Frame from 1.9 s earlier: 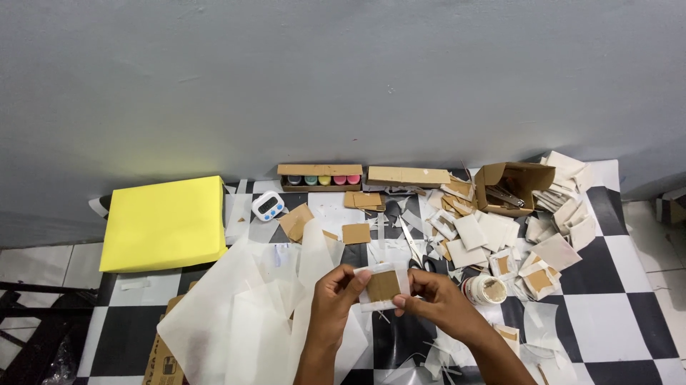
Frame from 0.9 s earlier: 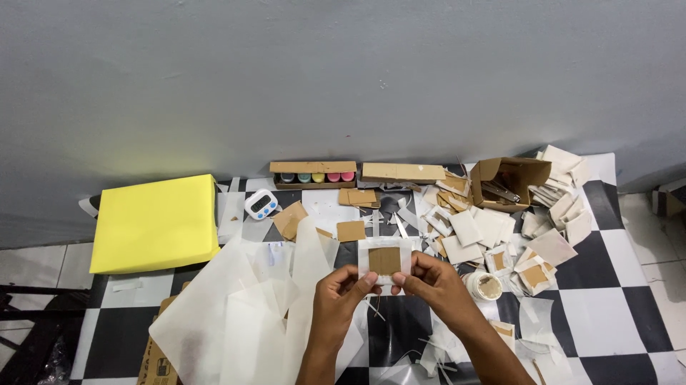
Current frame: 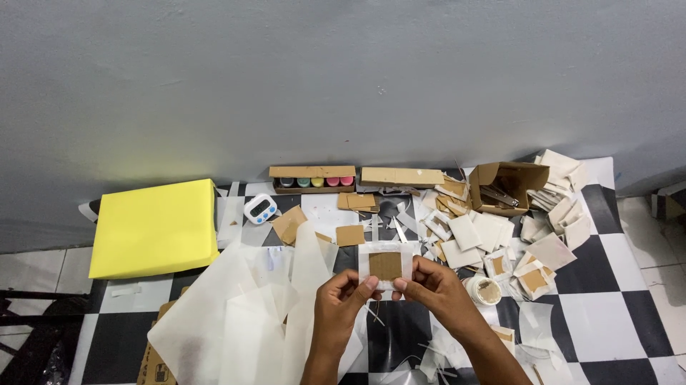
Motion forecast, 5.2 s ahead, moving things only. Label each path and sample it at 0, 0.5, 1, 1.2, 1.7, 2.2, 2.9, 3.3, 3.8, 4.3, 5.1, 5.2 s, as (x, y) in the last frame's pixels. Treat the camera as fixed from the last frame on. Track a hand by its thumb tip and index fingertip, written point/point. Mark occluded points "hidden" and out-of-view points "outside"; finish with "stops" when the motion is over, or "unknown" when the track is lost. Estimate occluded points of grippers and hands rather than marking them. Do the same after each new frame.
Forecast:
cardboard square wrapped in white paper: (385, 265) (384, 266) (384, 276) (380, 283) (390, 295) (387, 296) (386, 298) (388, 302) (393, 304) (397, 316) (395, 303) (395, 304)
left hand: (374, 280)/(375, 286) (374, 279)/(374, 285) (369, 278)/(369, 279) (367, 269)/(371, 279) (376, 280)/(380, 290) (371, 280)/(367, 302) (370, 282)/(377, 291) (377, 287)/(382, 292) (381, 292)/(388, 294) (390, 305)/(391, 301) (386, 305)/(382, 295) (386, 305)/(385, 296)
right hand: (396, 281)/(395, 282) (395, 282)/(393, 282) (396, 292)/(398, 292) (391, 296)/(397, 300) (404, 283)/(406, 286) (398, 278)/(400, 289) (398, 279)/(401, 290) (399, 283)/(403, 293) (403, 285)/(405, 294) (404, 297)/(406, 306) (404, 305)/(403, 288) (405, 306)/(404, 287)

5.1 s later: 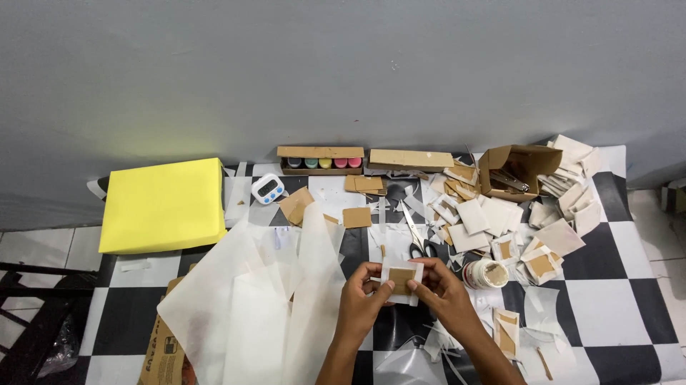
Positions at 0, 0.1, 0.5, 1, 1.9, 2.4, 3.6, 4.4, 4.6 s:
cardboard square wrapped in white paper: (401, 281) (401, 282) (399, 281) (399, 280) (399, 283) (398, 281) (392, 287) (394, 295) (394, 295)
right hand: (410, 283)/(409, 267) (410, 285)/(410, 267) (408, 281)/(411, 256) (407, 283)/(410, 261) (405, 284)/(407, 260) (407, 283)/(413, 258) (406, 285)/(402, 269) (406, 288)/(399, 273) (409, 285)/(398, 276)

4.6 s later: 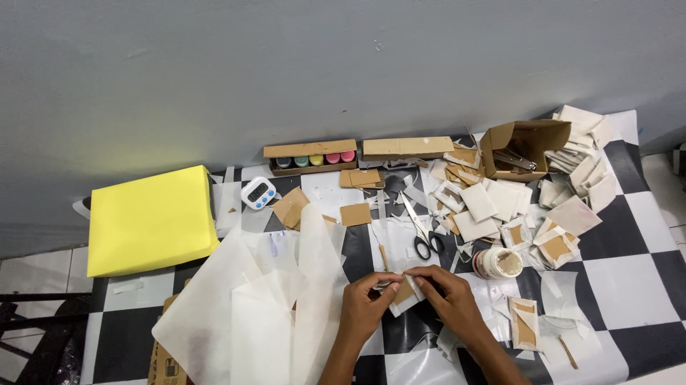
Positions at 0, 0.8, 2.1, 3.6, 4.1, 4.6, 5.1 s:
cardboard square wrapped in white paper: (402, 292) (391, 289) (393, 289) (391, 278) (388, 289) (398, 297) (401, 305)
left hand: (396, 285)/(403, 278) (403, 285)/(394, 271) (416, 309)/(399, 273) (389, 283)/(392, 274) (399, 295)/(398, 283) (401, 298)/(403, 291) (404, 302)/(409, 300)
right hand: (417, 280)/(405, 271) (409, 289)/(406, 281) (407, 283)/(403, 278) (409, 290)/(408, 272) (407, 296)/(417, 278) (412, 303)/(419, 281) (424, 307)/(426, 280)

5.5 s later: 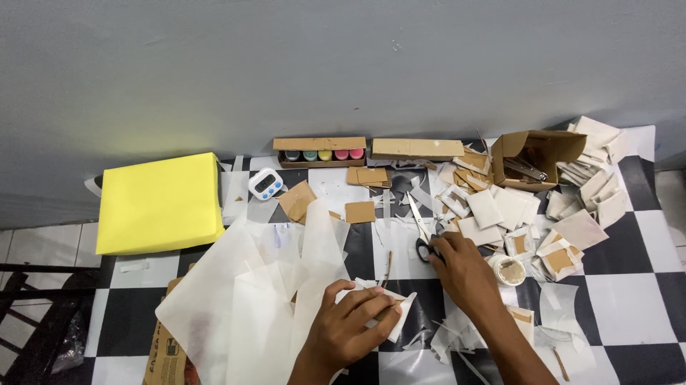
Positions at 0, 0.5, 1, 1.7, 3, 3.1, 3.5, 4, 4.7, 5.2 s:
cardboard square wrapped in white paper: (386, 307) (382, 306) (384, 271) (411, 270) (403, 278) (402, 278) (392, 276) (393, 290) (398, 297) (406, 279)
black-handled scissors: (420, 222) (418, 222) (440, 241) (472, 258) (478, 268) (479, 270) (437, 273) (406, 268) stops
left hand: (396, 307)/(398, 312) (395, 305)/(394, 315) (404, 272)/(403, 279) (425, 268)/(425, 276) (417, 273)/(418, 285) (418, 276)/(417, 286) (409, 274)/(408, 284) (403, 291)/(406, 297) (410, 307)/(411, 311) (362, 267)/(358, 235)
right hand: (431, 257)/(431, 243) (419, 257)/(429, 232) (448, 278)/(444, 256) (499, 274)/(476, 245) (505, 286)/(482, 255) (502, 292)/(481, 257) (443, 301)/(444, 274) (413, 296)/(414, 291) (419, 292)/(423, 306) (433, 284)/(430, 294)

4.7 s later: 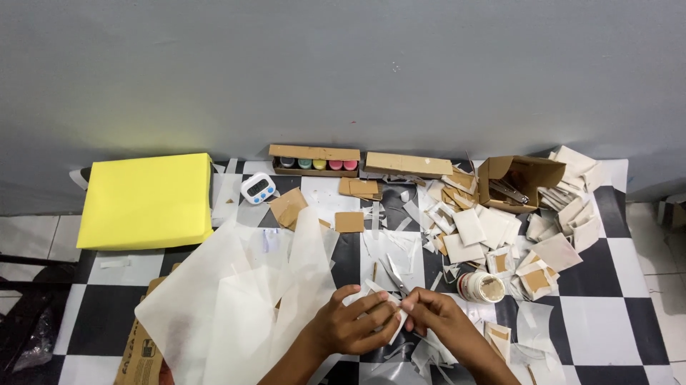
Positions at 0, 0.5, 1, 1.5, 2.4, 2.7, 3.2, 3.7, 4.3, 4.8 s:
cardboard square wrapped in white paper: (382, 307) (390, 291) (386, 282) (387, 286) (392, 289) (395, 292) (400, 304) (402, 311) (398, 315) (399, 308)
left hand: (393, 317)/(394, 322) (349, 276)/(346, 244) (391, 281)/(396, 271) (390, 281)/(393, 271) (393, 287)/(395, 274) (397, 292)/(399, 278) (402, 304)/(394, 285) (402, 305)/(392, 287) (400, 304)/(388, 286) (395, 289)/(388, 280)
right hand: (403, 303)/(405, 318) (416, 297)/(413, 306) (410, 294)/(407, 302) (408, 298)/(407, 305) (404, 291)/(404, 278) (411, 285)/(408, 276) (408, 274)/(403, 283) (402, 286)/(407, 297) (399, 296)/(404, 298) (405, 289)/(402, 290)

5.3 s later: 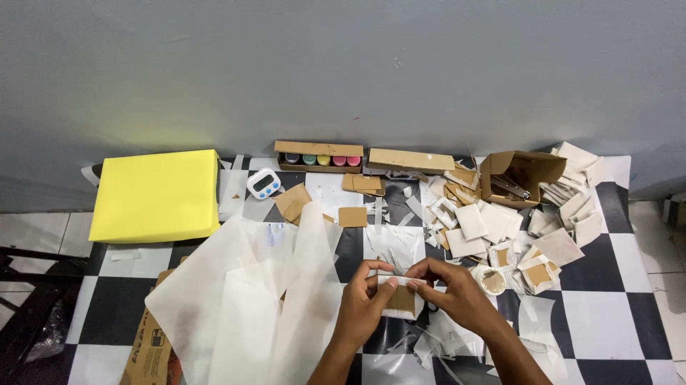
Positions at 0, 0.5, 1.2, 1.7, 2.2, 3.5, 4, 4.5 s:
cardboard square wrapped in white paper: (400, 297) (398, 298) (392, 313) (390, 310) (391, 304) (376, 297) (364, 293) (361, 303)
black-handled scissors: (392, 262) (392, 262) (392, 262) (392, 262) (392, 262) (403, 279) (410, 274) (421, 290)
left hand: (395, 280)/(393, 273) (396, 280)/(396, 277) (400, 294)/(401, 290) (401, 294)/(400, 292) (405, 305)/(400, 291) (391, 294)/(386, 286) (377, 287)/(371, 280) (375, 304)/(370, 294)
right hand: (410, 284)/(406, 281) (422, 269)/(409, 271) (409, 301)/(405, 294) (405, 302)/(407, 303) (406, 299)/(407, 299) (412, 309)/(421, 295) (420, 307)/(421, 290) (454, 312)/(431, 279)

